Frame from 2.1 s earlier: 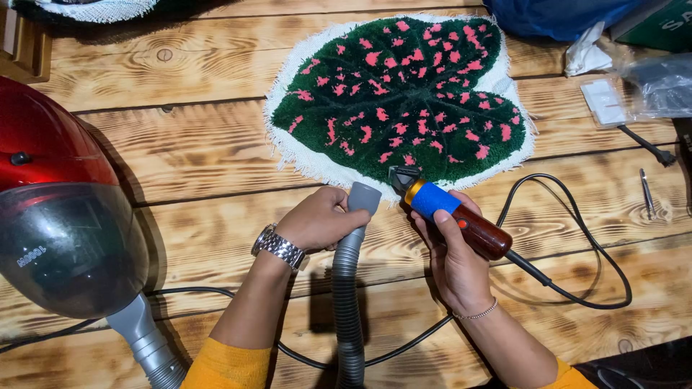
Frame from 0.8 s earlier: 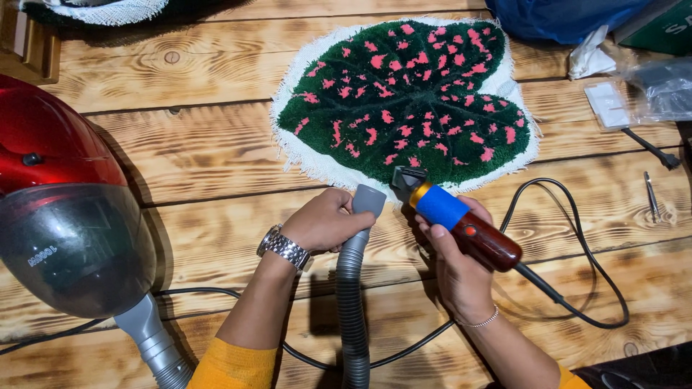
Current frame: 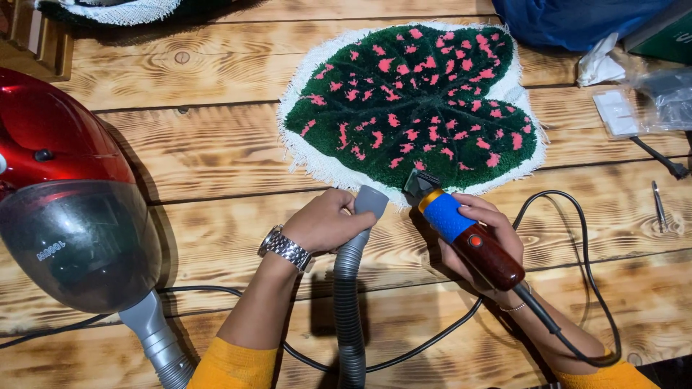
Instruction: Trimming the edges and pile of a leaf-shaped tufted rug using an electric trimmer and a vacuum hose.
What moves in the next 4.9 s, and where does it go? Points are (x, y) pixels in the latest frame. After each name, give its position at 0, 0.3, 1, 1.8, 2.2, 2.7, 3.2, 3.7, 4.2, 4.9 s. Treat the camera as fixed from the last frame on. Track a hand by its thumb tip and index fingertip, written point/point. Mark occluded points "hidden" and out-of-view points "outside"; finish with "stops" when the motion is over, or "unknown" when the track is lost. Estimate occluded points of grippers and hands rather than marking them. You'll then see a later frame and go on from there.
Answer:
electric trimmer with blue grip: (463, 231) (451, 233) (442, 230) (438, 231) (432, 229) (439, 234) (428, 230) (422, 227) (417, 224) (408, 219)
gray ribbed vacuum hose with nozzle: (345, 276) (343, 276) (343, 275) (342, 275) (343, 273) (341, 275) (341, 275) (340, 276) (330, 275) (324, 273)
left hand: (371, 219)/(356, 223) (370, 222)/(353, 224) (370, 220)/(355, 222) (369, 220)/(353, 225) (370, 219)/(353, 225) (368, 220)/(353, 223) (368, 220)/(350, 227) (368, 221)/(352, 226) (360, 221)/(341, 229) (355, 221)/(334, 229)
right hand: (438, 240)/(462, 210) (432, 245)/(449, 216) (432, 244)/(441, 215) (444, 242)/(434, 220) (436, 241)/(427, 218) (442, 245)/(437, 223) (432, 241)/(422, 218) (426, 237)/(419, 216) (421, 231)/(413, 210) (410, 229)/(406, 206)

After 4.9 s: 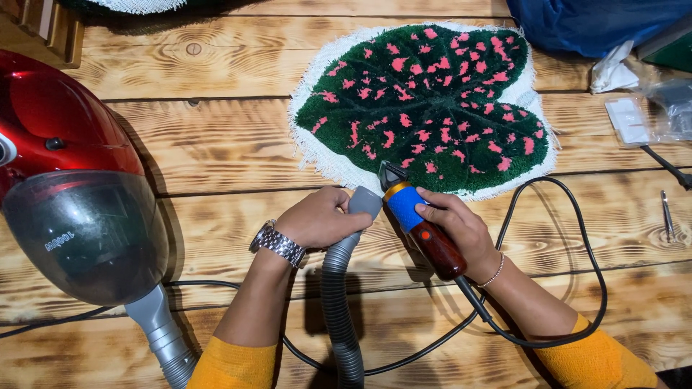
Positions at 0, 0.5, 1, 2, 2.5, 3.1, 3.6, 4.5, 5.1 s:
electric trimmer with blue grip: (419, 221) (438, 223) (418, 223) (411, 223) (408, 221) (411, 218) stops
gray ribbed vacuum hose with nozzle: (333, 272) (329, 265) (316, 258) (316, 262) stops
left hand: (366, 221)/(344, 228) (362, 211)/(352, 212) (354, 208)/(343, 211) (354, 212)/(348, 214) stops
right hand: (421, 231)/(418, 208) (418, 233)/(443, 204) (404, 235)/(421, 207) (408, 232)/(416, 207) (403, 232)/(412, 206) (406, 228)/(412, 201) (395, 233)/(416, 204) (391, 228)/(414, 197) (395, 227)/(418, 199)

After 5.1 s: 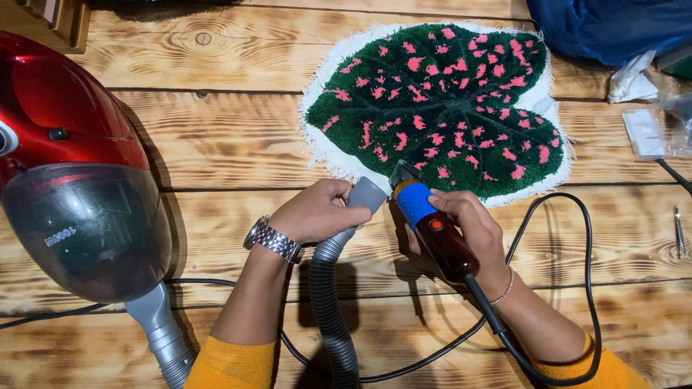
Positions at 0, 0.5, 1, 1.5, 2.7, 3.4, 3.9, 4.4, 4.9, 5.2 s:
electric trimmer with blue grip: (430, 218) (428, 217) (426, 219) (433, 220) (458, 204) (442, 213) (431, 216) (430, 219) (428, 214) (425, 214)
right hand: (409, 230)/(436, 203) (408, 229)/(433, 204) (414, 232)/(427, 201) (428, 231)/(432, 205) (429, 213)/(456, 179) (412, 218)/(448, 192) (402, 221)/(434, 196) (401, 222)/(436, 200) stops

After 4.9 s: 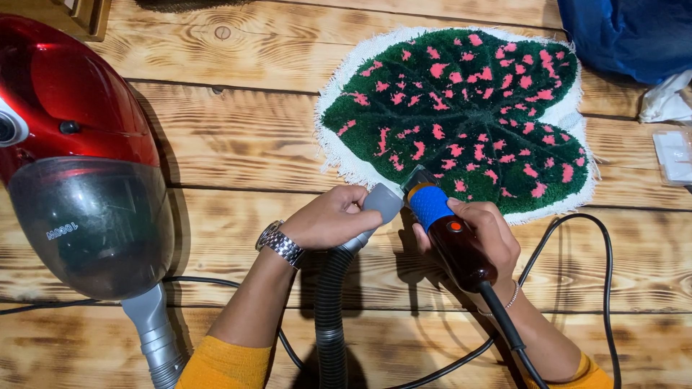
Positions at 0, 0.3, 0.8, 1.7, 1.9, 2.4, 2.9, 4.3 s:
electric trimmer with blue grip: (447, 224) (444, 224) (446, 229) (533, 219) (521, 236) (554, 226) (544, 211) (537, 134)
gray ribbed vacuum hose with nozzle: (333, 268) (333, 268) (332, 269) (347, 278) (341, 286) (375, 294) (388, 334) (418, 337)
left hand: (377, 218)/(371, 224) (377, 219)/(370, 225) (375, 219)/(367, 224) (386, 227)/(375, 236) (383, 229)/(371, 240) (406, 240)/(393, 248) (422, 281)/(412, 285) (443, 301)/(431, 282)
right hand: (416, 225)/(456, 208) (413, 228)/(451, 208) (416, 231)/(453, 211) (509, 225)/(547, 204) (493, 242)/(532, 210) (530, 232)/(570, 205) (537, 219)/(555, 188) (545, 138)/(535, 114)

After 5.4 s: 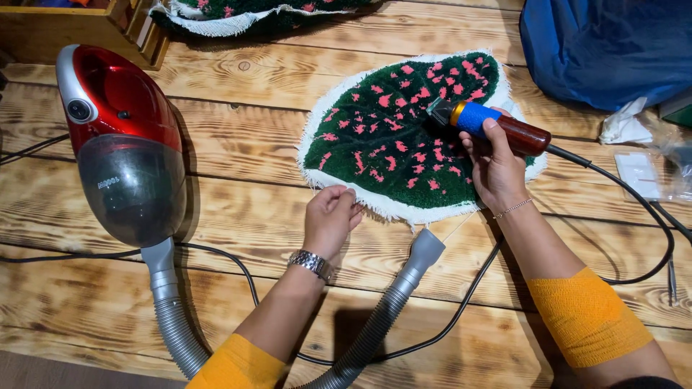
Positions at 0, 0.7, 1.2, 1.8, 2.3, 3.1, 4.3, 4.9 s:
electric trimmer with blue grip: (489, 124) (511, 220) (476, 246) (465, 245) (464, 244) (462, 242) (459, 239) (458, 238)
green leaf-shaped tufted rug with pink spots: (417, 138) (430, 132) (430, 130) (425, 129) stops
left hand: (352, 192)/(353, 193) (407, 199)/(404, 188) (416, 195)/(414, 192) (412, 195)/(411, 190) (411, 194)/(411, 188) (412, 191)/(412, 182) (413, 194)/(409, 195) (412, 195)/(395, 197)
right hand: (488, 122)/(492, 109) (484, 226)/(523, 200) (457, 252)/(478, 233) (458, 252)/(465, 235) (455, 253)/(465, 235) (455, 248)/(464, 235) (453, 245)/(460, 232) (456, 243)/(458, 230)

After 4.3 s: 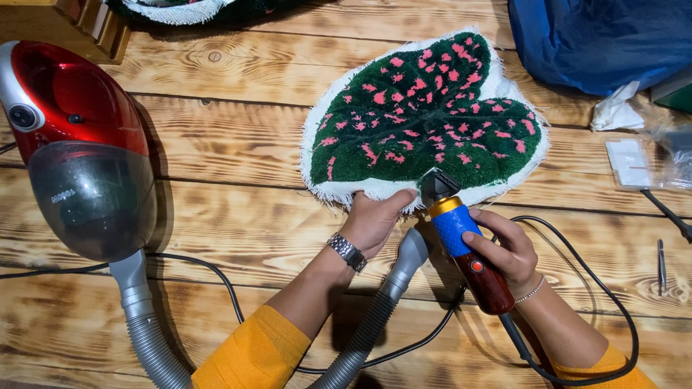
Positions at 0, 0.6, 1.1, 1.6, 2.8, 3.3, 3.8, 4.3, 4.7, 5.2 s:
electric trimmer with blue grip: (464, 241) (462, 240) (466, 244) (463, 239) (463, 244) (461, 240) (460, 238) (458, 245) (486, 243) (492, 238)
left hand: (412, 194)/(407, 194) (411, 194)/(392, 196) (407, 194)/(394, 196) (407, 197)/(395, 203) (404, 200)/(400, 209) (405, 199)/(403, 204) (404, 200)/(402, 205) (403, 202)/(403, 200) (375, 237)/(373, 233) (406, 255)/(376, 251)
right hand: (457, 247)/(466, 235) (459, 243)/(462, 232) (464, 246)/(467, 235) (462, 244)/(463, 231) (463, 247)/(460, 238) (462, 242)/(460, 232) (462, 241)/(456, 234) (462, 245)/(456, 240) (482, 246)/(484, 235) (487, 243)/(497, 228)

